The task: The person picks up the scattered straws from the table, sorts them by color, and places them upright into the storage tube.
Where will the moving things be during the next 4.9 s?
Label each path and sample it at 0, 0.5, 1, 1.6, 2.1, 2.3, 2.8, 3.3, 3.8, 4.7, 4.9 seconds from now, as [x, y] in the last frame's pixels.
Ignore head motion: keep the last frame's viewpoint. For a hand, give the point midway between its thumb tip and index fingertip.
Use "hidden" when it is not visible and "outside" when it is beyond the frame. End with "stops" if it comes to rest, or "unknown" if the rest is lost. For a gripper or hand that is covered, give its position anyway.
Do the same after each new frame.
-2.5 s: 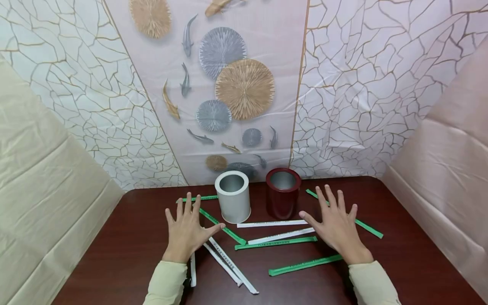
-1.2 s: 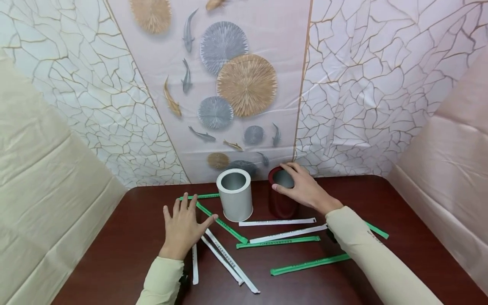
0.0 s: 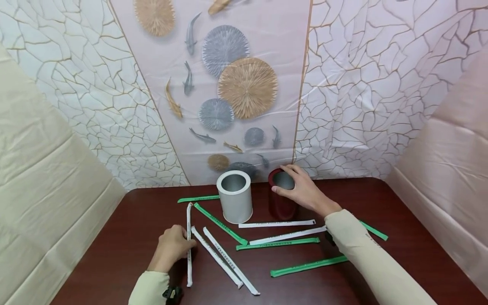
white paper-wrapped straw: [189, 244] [198, 201] [227, 160] [244, 151] [257, 141] [265, 146] [286, 168] [298, 179] stops
white paper-wrapped straw: [216, 257] [216, 257] [216, 257] [216, 257] [216, 257] [216, 257] [216, 257] [216, 257] [216, 257] [216, 257] [220, 270]
left hand: [196, 241] [205, 195] [233, 160] [250, 147] [264, 138] [270, 143] [291, 165] [245, 200] [215, 246] [219, 254] [217, 258]

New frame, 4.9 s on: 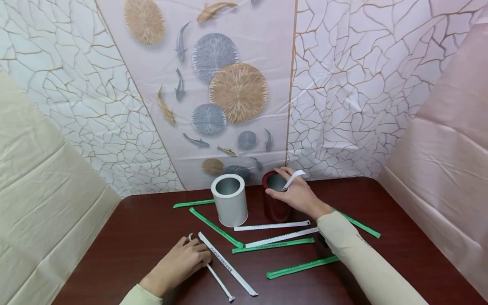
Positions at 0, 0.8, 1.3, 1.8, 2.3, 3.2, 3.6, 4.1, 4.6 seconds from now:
white paper-wrapped straw: [211, 270] [227, 208] [241, 158] [255, 147] [266, 151] [274, 171] stops
left hand: [212, 262] [230, 212] [247, 172] [260, 151] [272, 150] [264, 170] [233, 205] [227, 252] [227, 259]

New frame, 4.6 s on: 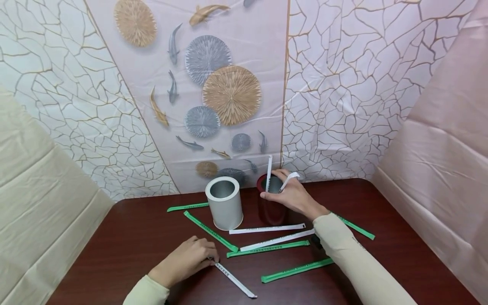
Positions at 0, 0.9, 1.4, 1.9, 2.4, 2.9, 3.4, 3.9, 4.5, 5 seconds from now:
white paper-wrapped straw: [225, 272] outside [213, 293] [231, 219] [248, 155] [256, 169] [259, 180] stops
white paper-wrapped straw: [278, 241] [278, 241] [278, 241] [278, 241] [278, 241] [278, 241] [278, 241] [278, 241] [279, 240] [270, 234]
left hand: [221, 262] [207, 295] [209, 290] [228, 225] [256, 160] [266, 171] [262, 190] [269, 231] [268, 240] [250, 234]

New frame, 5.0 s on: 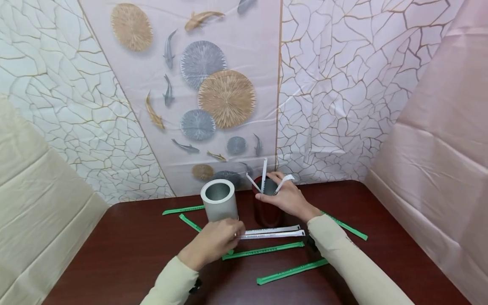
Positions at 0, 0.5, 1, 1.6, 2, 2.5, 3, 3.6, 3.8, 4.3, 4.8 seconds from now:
white paper-wrapped straw: [265, 236] [246, 168] [247, 163] [255, 186] stops
white paper-wrapped straw: [264, 230] [264, 230] [264, 230] [264, 230] [264, 230] [263, 232] [266, 234] [260, 204] [262, 165] [265, 148] [281, 181]
left hand: [245, 236] [250, 184] [261, 175] [260, 180] [256, 201] [257, 232] [255, 232] [246, 212] [253, 182] [270, 160] [272, 172]

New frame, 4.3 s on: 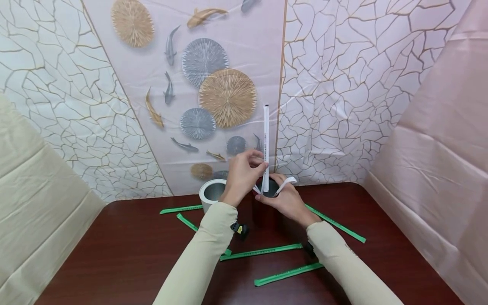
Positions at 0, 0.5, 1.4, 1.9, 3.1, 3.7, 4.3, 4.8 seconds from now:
white paper-wrapped straw: [266, 148] [278, 181] stops
green paper-wrapped straw: [330, 220] [330, 220] [330, 220] [330, 220] [323, 220] [310, 166] [243, 140] [216, 166]
left hand: [271, 160] [272, 173] [230, 178] [229, 186] stops
right hand: [264, 184] [264, 184] [267, 185] [272, 185] [328, 219] [318, 172] [250, 151] [222, 172]

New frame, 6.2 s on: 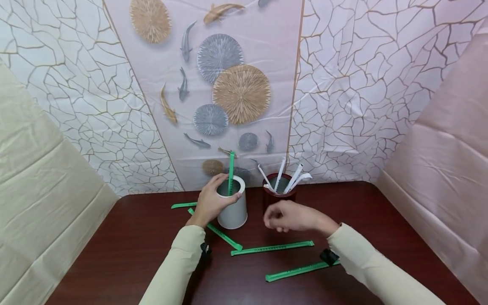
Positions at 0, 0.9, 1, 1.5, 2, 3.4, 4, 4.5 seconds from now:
green paper-wrapped straw: [272, 248] [268, 244] [267, 237] [245, 158] [233, 170] [243, 180] stops
green paper-wrapped straw: [307, 269] [307, 269] [307, 269] [307, 269] [307, 269] [307, 269] [304, 268] [283, 187]
right hand: [271, 224] [276, 244] [273, 237] [249, 166] [234, 172] [313, 260] [308, 265] [281, 195]

